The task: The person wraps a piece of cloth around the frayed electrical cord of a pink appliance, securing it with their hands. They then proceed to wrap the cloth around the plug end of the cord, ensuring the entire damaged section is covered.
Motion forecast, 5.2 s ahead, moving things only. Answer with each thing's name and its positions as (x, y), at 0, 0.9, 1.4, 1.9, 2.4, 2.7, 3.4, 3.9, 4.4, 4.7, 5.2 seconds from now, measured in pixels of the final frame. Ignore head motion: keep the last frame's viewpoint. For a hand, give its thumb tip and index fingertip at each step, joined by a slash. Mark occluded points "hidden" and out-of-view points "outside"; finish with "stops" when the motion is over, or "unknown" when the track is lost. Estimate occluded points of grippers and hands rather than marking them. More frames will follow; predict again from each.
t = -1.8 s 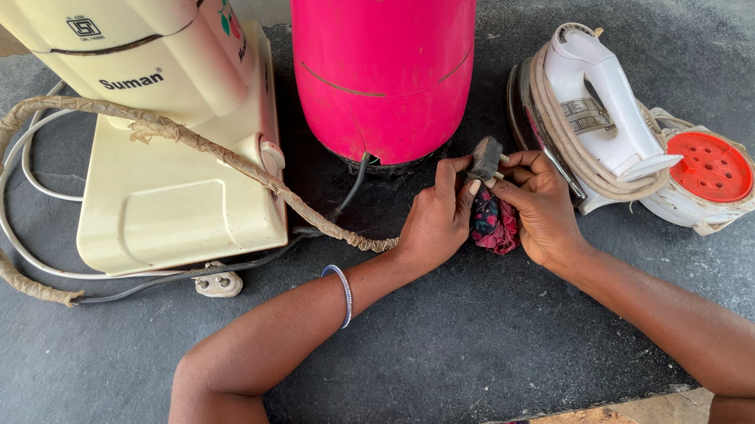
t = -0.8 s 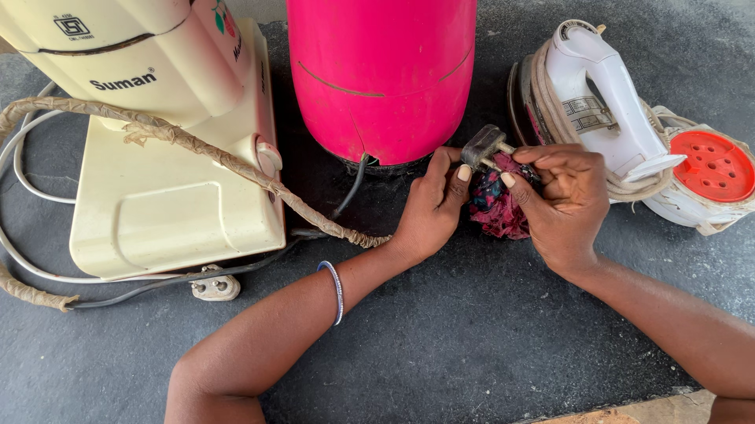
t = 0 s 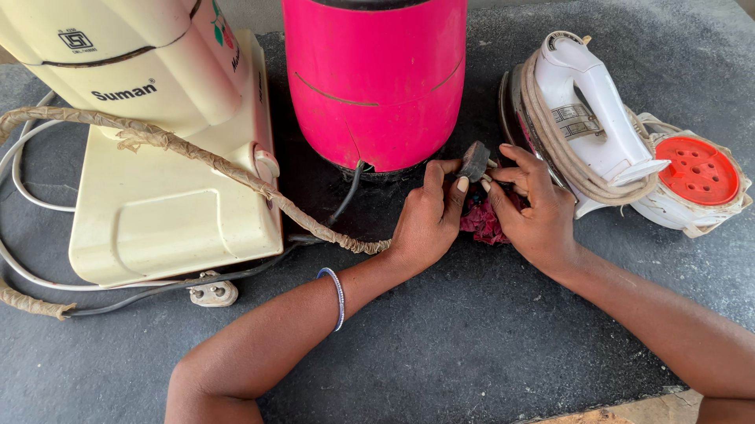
maroon and navy patterned cloth: (485, 219) (507, 193) (505, 200) (502, 201) (508, 199) (503, 210) (506, 203) (505, 204) (489, 208) (492, 208) (499, 207)
left hand: (463, 182)/(457, 169) (461, 175)/(456, 175) (473, 189)/(465, 175) (468, 185)/(460, 171) (476, 193)/(465, 175) (475, 196)/(465, 175) (471, 199)/(461, 172) (470, 194)/(459, 176) (466, 186)/(456, 166) (465, 201)/(462, 167) (467, 204)/(467, 173)
right hand: (490, 185)/(506, 149) (512, 181)/(523, 152) (512, 182)/(509, 155) (512, 190)/(507, 171) (502, 180)/(499, 156) (497, 184)/(496, 170) (503, 171)/(506, 160) (505, 178)/(508, 164) (487, 195)/(494, 173) (488, 193)/(490, 169) (497, 186)/(497, 172)

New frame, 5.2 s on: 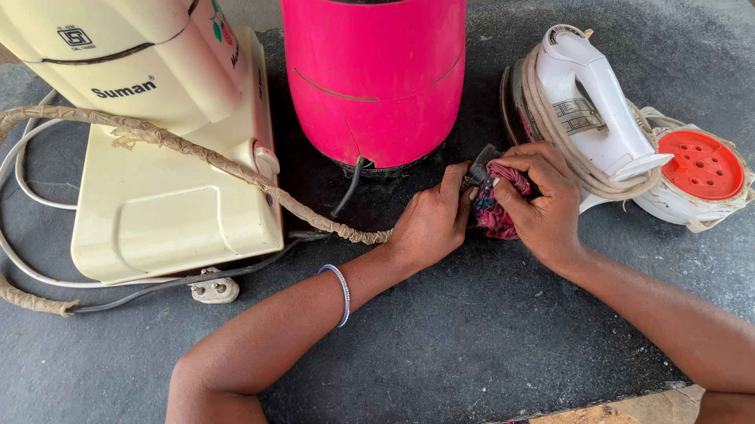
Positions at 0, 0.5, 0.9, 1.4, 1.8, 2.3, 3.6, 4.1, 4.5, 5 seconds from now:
black plug with tape-wrapped cord: (481, 164) (467, 146) (469, 147) (469, 145) (461, 140) (465, 141) (486, 153) (471, 141) (479, 157) (481, 162)
maroon and navy patterned cloth: (499, 203) (484, 213) (499, 194) (492, 202) (485, 200) (481, 212) (485, 214) (502, 187) (498, 183) (513, 171)
left hand: (466, 200)/(466, 168) (459, 173)/(455, 152) (462, 172)/(462, 158) (462, 172)/(459, 156) (457, 168)/(448, 151) (459, 168)/(454, 151) (473, 181)/(463, 146) (465, 176)/(448, 132) (467, 187)/(463, 142) (466, 190)/(460, 144)
right hand: (496, 182)/(496, 167) (476, 201)/(470, 192) (513, 163)/(523, 157) (479, 189)/(493, 159) (482, 193)/(490, 168) (480, 192)/(481, 173) (490, 179)/(482, 153) (506, 167)/(518, 144) (481, 186)/(484, 165) (504, 161)/(504, 153)

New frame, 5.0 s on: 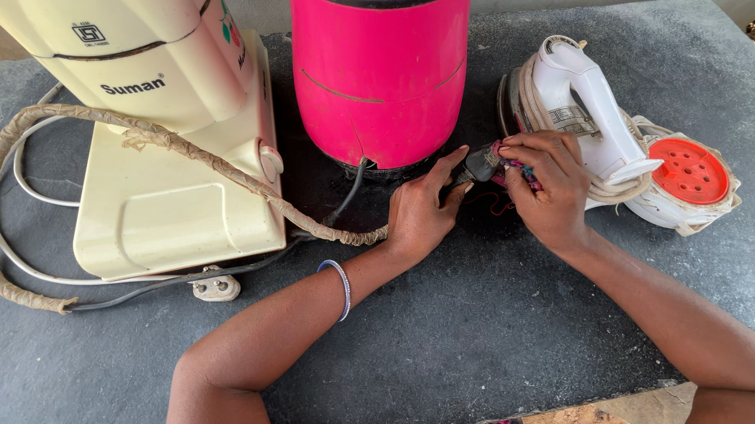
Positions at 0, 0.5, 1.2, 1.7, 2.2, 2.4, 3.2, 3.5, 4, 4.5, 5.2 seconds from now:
black plug with tape-wrapped cord: (481, 164) (489, 157) (493, 160) (475, 147) (488, 153) (480, 166) (486, 173) (488, 170) (489, 154) (486, 161) (488, 153)
maroon and navy patterned cloth: (513, 172) (476, 192) (470, 175) (481, 173) (476, 174) (489, 169) (506, 171) (517, 171) (478, 178) (520, 175) (482, 179)
left hand: (466, 191)/(461, 145) (465, 193)/(471, 147) (458, 195)/(468, 147) (459, 174)/(450, 133) (464, 189)/(465, 141) (467, 191)/(468, 143) (472, 195)/(476, 149) (472, 192)/(471, 152) (466, 183)/(464, 144) (469, 183)/(464, 148) (468, 179)/(461, 150)
right hand: (505, 163)/(505, 154) (480, 196)/(472, 180) (470, 204)/(459, 186) (479, 198)/(474, 187) (481, 193)/(478, 183) (495, 179)/(492, 172) (501, 166)/(502, 157) (513, 163)/(516, 151) (482, 196)/(480, 188) (514, 159)/(523, 150) (486, 192)/(484, 185)

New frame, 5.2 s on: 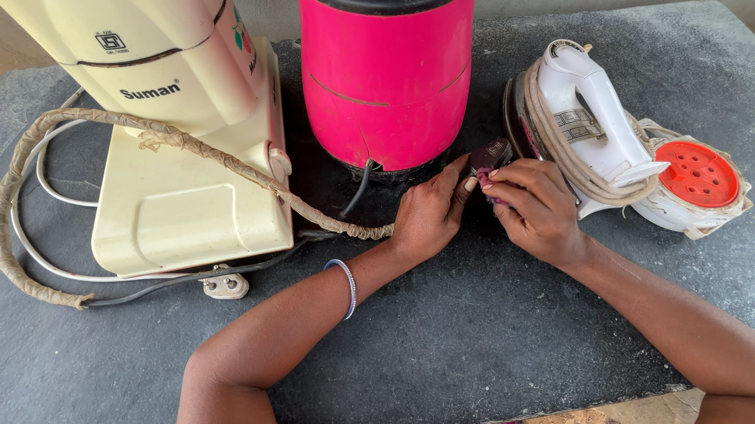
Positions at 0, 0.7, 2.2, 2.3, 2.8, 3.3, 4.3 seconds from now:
maroon and navy patterned cloth: (486, 183) (519, 185) (490, 177) (490, 177) (476, 186) (481, 177) (475, 176)
left hand: (472, 182)/(465, 154) (474, 185)/(466, 153) (471, 196)/(463, 182) (471, 196)/(464, 180) (465, 192)/(464, 169) (461, 197)/(470, 161) (465, 188)/(474, 158)
right hand: (491, 195)/(488, 188) (511, 175)/(517, 164) (496, 193)/(487, 180) (495, 193)/(486, 181) (481, 205)/(474, 192) (483, 196)/(478, 184) (475, 196)/(477, 172)

